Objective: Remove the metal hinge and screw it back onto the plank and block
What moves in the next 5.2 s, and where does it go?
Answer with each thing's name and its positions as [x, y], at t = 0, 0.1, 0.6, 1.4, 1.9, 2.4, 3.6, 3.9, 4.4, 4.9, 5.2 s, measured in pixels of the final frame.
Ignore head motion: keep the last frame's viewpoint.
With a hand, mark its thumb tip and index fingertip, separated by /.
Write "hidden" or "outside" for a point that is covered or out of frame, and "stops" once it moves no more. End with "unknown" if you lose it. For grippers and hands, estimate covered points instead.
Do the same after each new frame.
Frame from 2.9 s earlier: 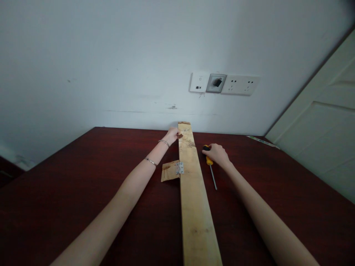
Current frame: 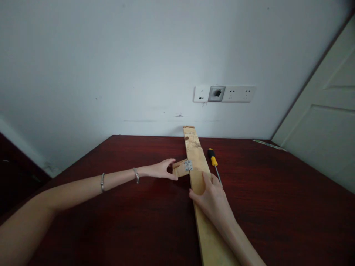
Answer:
long wooden plank: [200, 180] [200, 180] [200, 180] [200, 180] [200, 181] [200, 182] [202, 181] [202, 182] [202, 182] [225, 175] [258, 176]
small hinged wooden block: [180, 168] [179, 169] [177, 167] [193, 158] [197, 168] [198, 168] [180, 163] [179, 168] [180, 169] [196, 161] [227, 162]
left hand: [177, 178]/[178, 162] [177, 184]/[176, 161] [171, 176]/[175, 163] [199, 167]/[200, 144] [207, 176]/[209, 156] [205, 162]/[206, 153] [177, 170]/[180, 142] [176, 176]/[178, 149] [177, 180]/[177, 153] unknown
right hand: [194, 188]/[200, 176] [194, 189]/[200, 175] [195, 190]/[199, 178] [195, 193]/[203, 195] [194, 194]/[202, 202] [194, 194]/[202, 202] [196, 190]/[205, 199] [197, 190]/[206, 199] [197, 190]/[207, 200] [218, 182]/[234, 191] [252, 184]/[272, 193]

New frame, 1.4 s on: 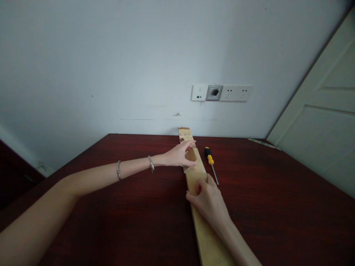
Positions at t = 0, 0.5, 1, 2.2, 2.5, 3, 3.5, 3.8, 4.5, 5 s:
long wooden plank: [196, 179] [196, 180] [196, 180] [199, 180] [199, 180] [198, 180] [221, 173] [253, 174] [289, 183] [287, 179]
small hinged wooden block: [190, 157] [194, 166] [195, 166] [177, 162] [176, 166] [177, 167] [193, 159] [223, 161] [255, 170] [255, 168]
left hand: [196, 166]/[197, 143] [204, 174]/[205, 154] [202, 160]/[203, 152] [174, 169]/[178, 141] [173, 174]/[175, 148] [174, 178]/[175, 152] unknown
right hand: [191, 191]/[199, 193] [190, 192]/[198, 200] [190, 192]/[198, 200] [193, 188]/[201, 197] [193, 188]/[202, 197] [193, 188]/[203, 198] [214, 180]/[230, 189] [246, 182]/[266, 190] [284, 191]/[305, 199] [283, 188]/[301, 195]

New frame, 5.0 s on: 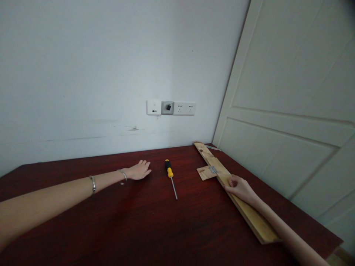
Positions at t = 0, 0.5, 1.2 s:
right hand: [225, 185]/[235, 188] [224, 184]/[236, 188] [174, 173]/[180, 175]

